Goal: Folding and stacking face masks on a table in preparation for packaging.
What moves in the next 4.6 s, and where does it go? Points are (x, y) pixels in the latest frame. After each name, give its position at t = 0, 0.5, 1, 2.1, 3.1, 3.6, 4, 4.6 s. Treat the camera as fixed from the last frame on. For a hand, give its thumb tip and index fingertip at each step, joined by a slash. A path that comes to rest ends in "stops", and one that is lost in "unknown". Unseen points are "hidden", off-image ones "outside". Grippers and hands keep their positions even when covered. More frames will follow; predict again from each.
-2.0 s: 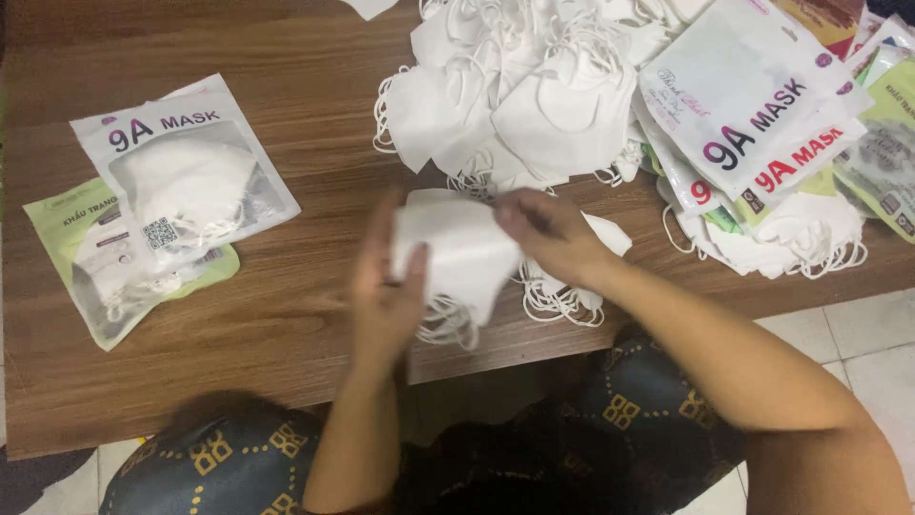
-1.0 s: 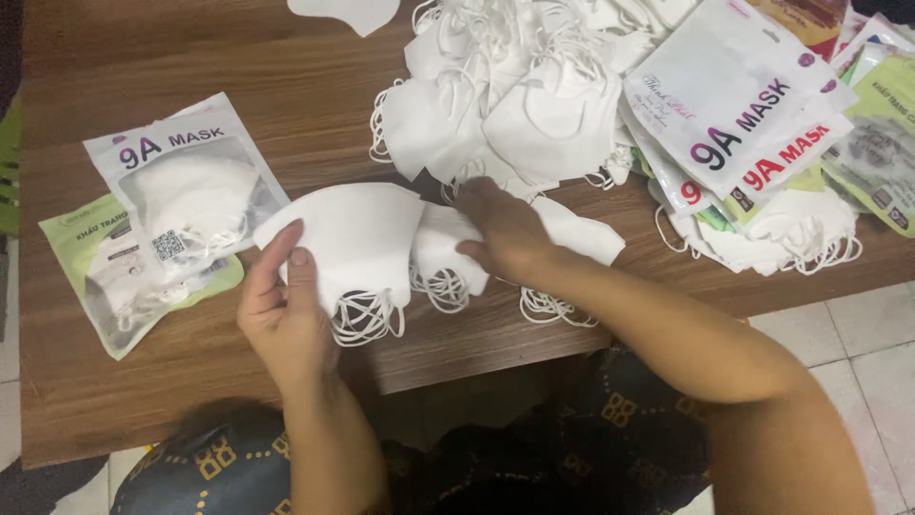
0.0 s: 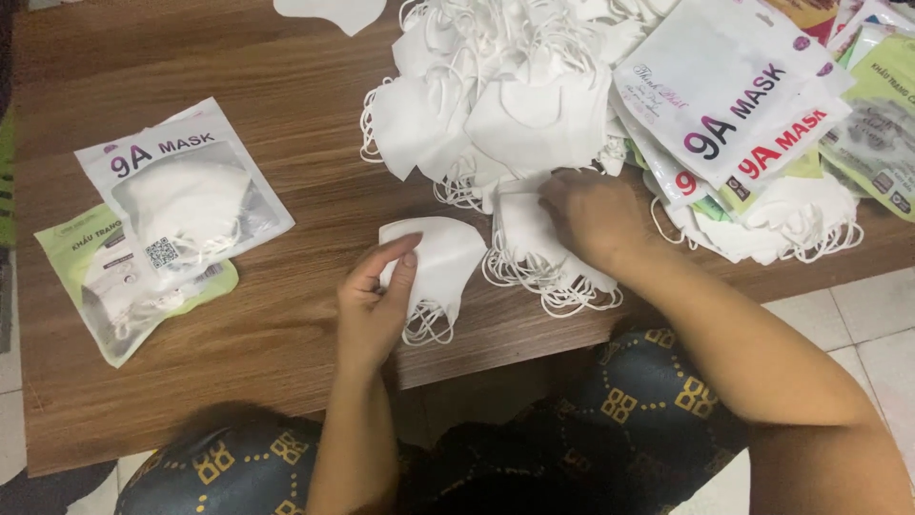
stack of folded white masks: (435, 265) (444, 273) (486, 292) (441, 272) (440, 273) (437, 271) (472, 284) (482, 289)
white face mask: hidden (531, 273) (504, 297) hidden hidden hidden hidden hidden
white face mask: hidden hidden hidden hidden hidden (529, 254) (499, 280) (495, 294)
left hand: (412, 255)/(417, 238) (437, 259)/(446, 246) (470, 274)/(473, 262) (413, 259)/(418, 249) (414, 260)/(419, 254) (423, 255)/(429, 246) (440, 265)/(451, 254) (450, 270)/(461, 259)
right hand: (549, 205)/(544, 196) (527, 237)/(520, 239) (493, 258)/(486, 257) (547, 216)/(547, 186) (560, 196)/(554, 183) (543, 216)/(533, 208) (500, 245)/(499, 242) (490, 255)/(490, 255)

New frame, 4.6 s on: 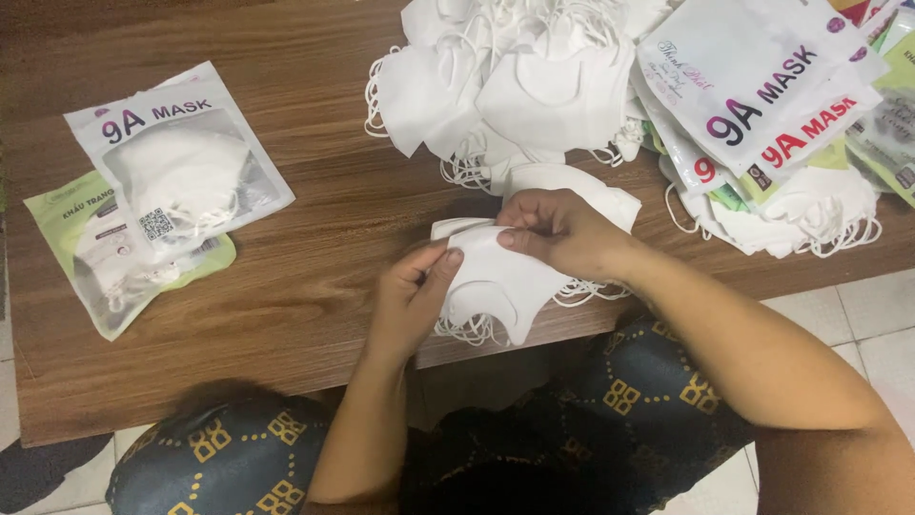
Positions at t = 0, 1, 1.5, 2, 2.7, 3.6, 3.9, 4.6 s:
stack of folded white masks: (490, 275) (429, 251) (431, 248) (491, 274) (500, 277) (452, 258) stops
white face mask: hidden hidden (553, 226) (508, 279) (510, 281) hidden hidden hidden
left hand: (458, 254)/(470, 242) (393, 237)/(401, 224) (401, 235)/(409, 222) (451, 254)/(461, 246) (466, 263)/(469, 247) (422, 243)/(428, 233) stops
right hand: (500, 240)/(499, 239) (558, 200)/(552, 168) (563, 188)/(556, 181) (508, 236)/(502, 235) (498, 236)/(495, 233) (552, 201)/(549, 169) (552, 199)/(552, 169) (551, 235)/(539, 222)

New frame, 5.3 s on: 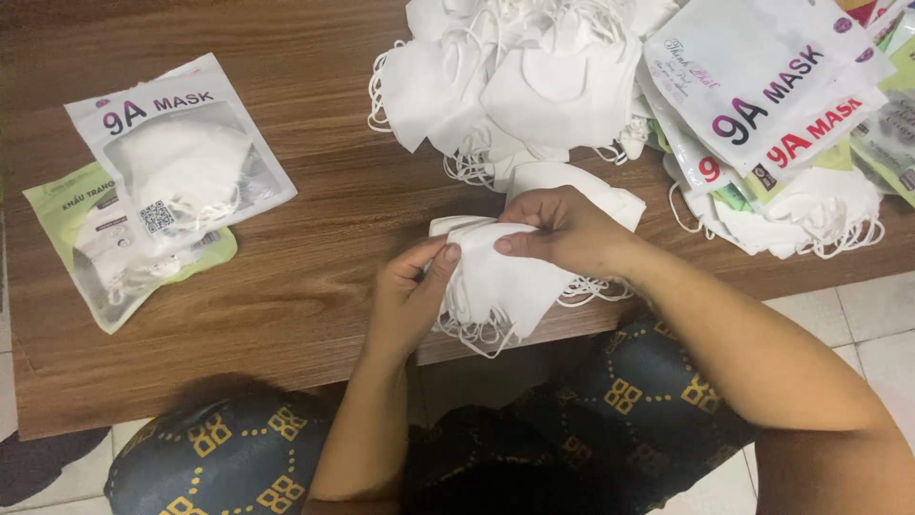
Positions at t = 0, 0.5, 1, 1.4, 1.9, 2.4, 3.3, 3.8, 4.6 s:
stack of folded white masks: (495, 272) (496, 273) (461, 253) (449, 250) (461, 254) (453, 249) (490, 273) (489, 272) (473, 258)
white face mask: hidden hidden hidden hidden hidden (570, 196) (507, 275) (499, 276) hidden
left hand: (454, 251)/(464, 242) (461, 255)/(467, 240) (431, 247)/(434, 235) (412, 234)/(412, 222) (426, 242)/(428, 231) (426, 234)/(428, 224) (448, 247)/(460, 237) (465, 254)/(466, 240) (434, 241)/(435, 227)
right hand: (502, 243)/(499, 234) (494, 246)/(494, 239) (549, 192)/(548, 174) (561, 205)/(558, 170) (562, 200)/(564, 169) (580, 171)/(576, 155) (498, 244)/(499, 238) (497, 246)/(496, 238) (557, 227)/(546, 212)

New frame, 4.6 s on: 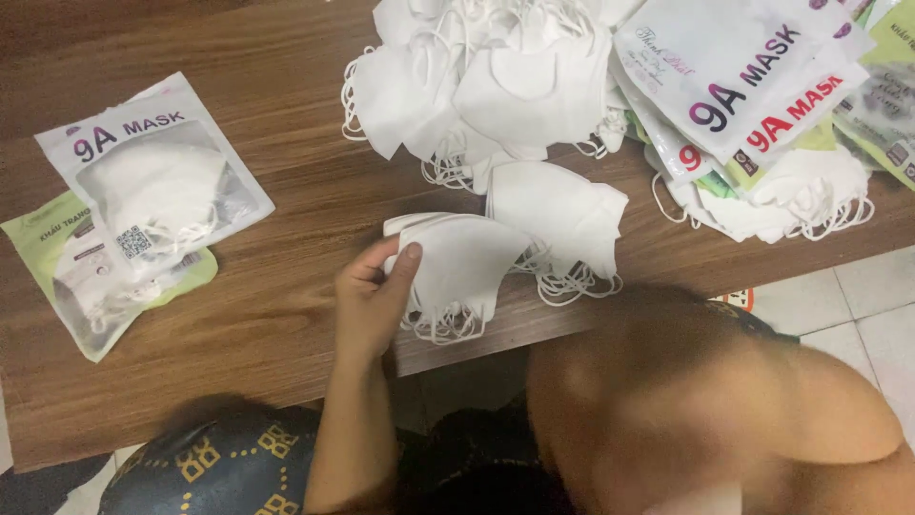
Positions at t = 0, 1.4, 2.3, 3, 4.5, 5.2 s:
stack of folded white masks: (455, 265) (452, 267) (495, 277) (480, 274) (445, 255) (492, 280)
white face mask: hidden (544, 265) (510, 279) hidden hidden hidden
white face mask: hidden hidden hidden hidden (567, 182) (507, 276)
left hand: (413, 250)/(414, 236) (417, 239)/(429, 226) (442, 254)/(456, 241) (455, 265)/(455, 238) (423, 250)/(431, 233) (465, 261)/(473, 263)
right hand: (531, 232)/(519, 217) (537, 255)/(528, 237) (500, 255)/(498, 247) (484, 264)/(488, 216) (604, 149)/(605, 139) (508, 236)/(506, 229)

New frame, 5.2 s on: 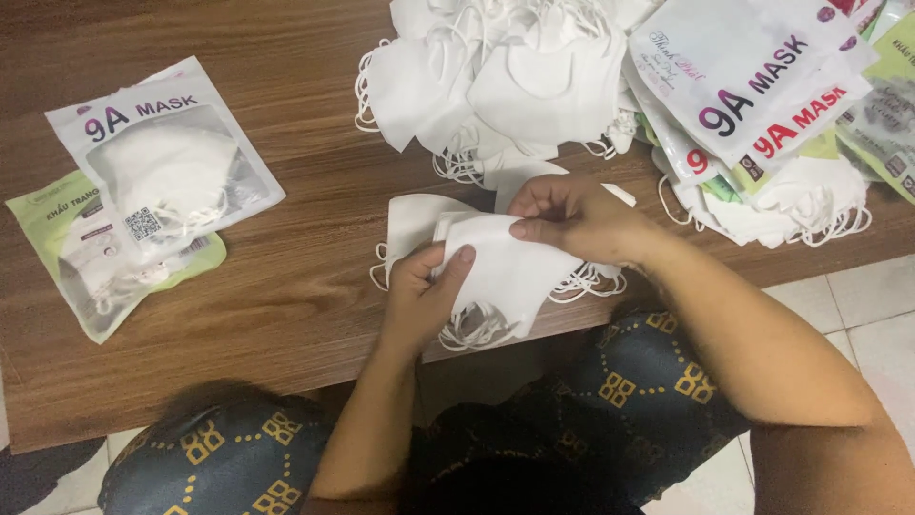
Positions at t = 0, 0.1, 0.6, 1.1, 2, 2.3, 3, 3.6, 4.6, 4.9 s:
stack of folded white masks: (497, 272) (490, 266) (396, 234) (419, 233) (486, 262) (487, 265) (495, 270) (340, 225) (439, 237) (462, 236)
white face mask: hidden hidden hidden (557, 159) (503, 261) (503, 266) (504, 273) hidden hidden hidden
small bunch of white masks: (417, 222) (417, 222) (417, 222) (417, 222) (417, 222) (417, 222) (417, 222) (417, 222) (564, 216) (562, 214)
left hand: (472, 252)/(480, 255) (457, 249)/(465, 253) (348, 222)/(358, 217) (390, 226)/(396, 225) (440, 249)/(457, 270) (435, 245)/(458, 285) (460, 259)/(472, 276) (284, 234)/(311, 248) (396, 224)/(415, 225) (440, 223)/(453, 226)
right hand: (514, 230)/(512, 223) (520, 219)/(518, 210) (547, 206)/(554, 172) (588, 147)/(583, 131) (509, 230)/(508, 228) (507, 235)/(505, 232) (507, 239)/(503, 237) (496, 223)/(500, 198) (563, 214)/(565, 165) (575, 205)/(576, 174)

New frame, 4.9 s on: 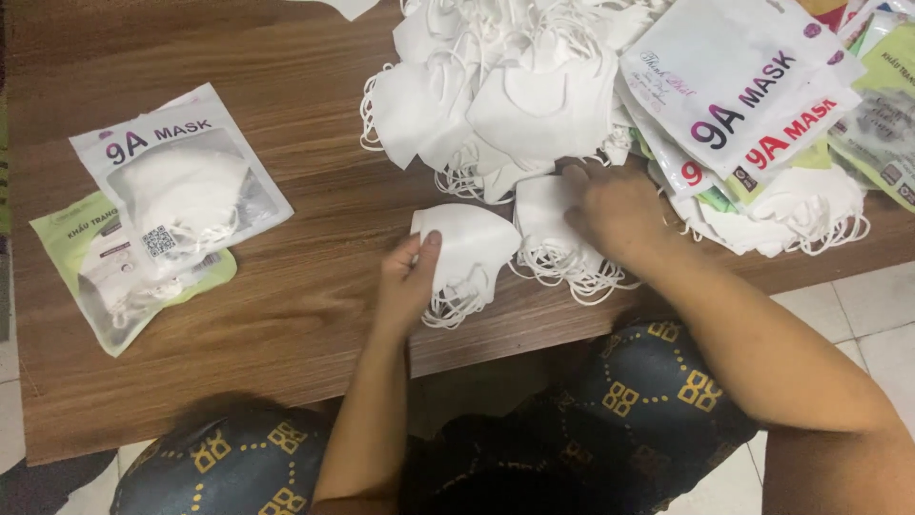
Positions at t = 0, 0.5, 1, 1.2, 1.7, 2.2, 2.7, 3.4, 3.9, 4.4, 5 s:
stack of folded white masks: (465, 249) (464, 248) (502, 273) (505, 273) (508, 275) (371, 240) (354, 245) (383, 246) (357, 240) (354, 240) (477, 303)
white face mask: hidden (569, 214) (519, 277) (515, 276) (517, 277) hidden hidden hidden hidden hidden hidden
small bunch of white masks: hidden hidden (432, 236) (432, 236) (432, 236) (432, 236) (446, 262) (566, 224) (577, 212) stops
white face mask: hidden hidden hidden hidden hidden hidden hidden (468, 273) (450, 277) (469, 309) (481, 302)
left hand: (443, 236)/(456, 240) (437, 240)/(445, 229) (453, 252)/(472, 238) (450, 251)/(478, 250) (469, 260)/(485, 255) (318, 238)/(336, 224) (286, 240)/(308, 220) (319, 237)/(338, 225) (295, 237)/(311, 224) (319, 240)/(322, 222) (444, 271)/(460, 251)
right hand: (574, 218)/(575, 188) (591, 187)/(584, 172) (521, 243)/(520, 241) (513, 242)/(515, 242) (510, 243)/(511, 243) (496, 236)/(497, 214) (450, 268)/(450, 210) (569, 214)/(565, 170) (438, 244)/(436, 219) (461, 280)/(458, 274) (481, 270)/(479, 261)

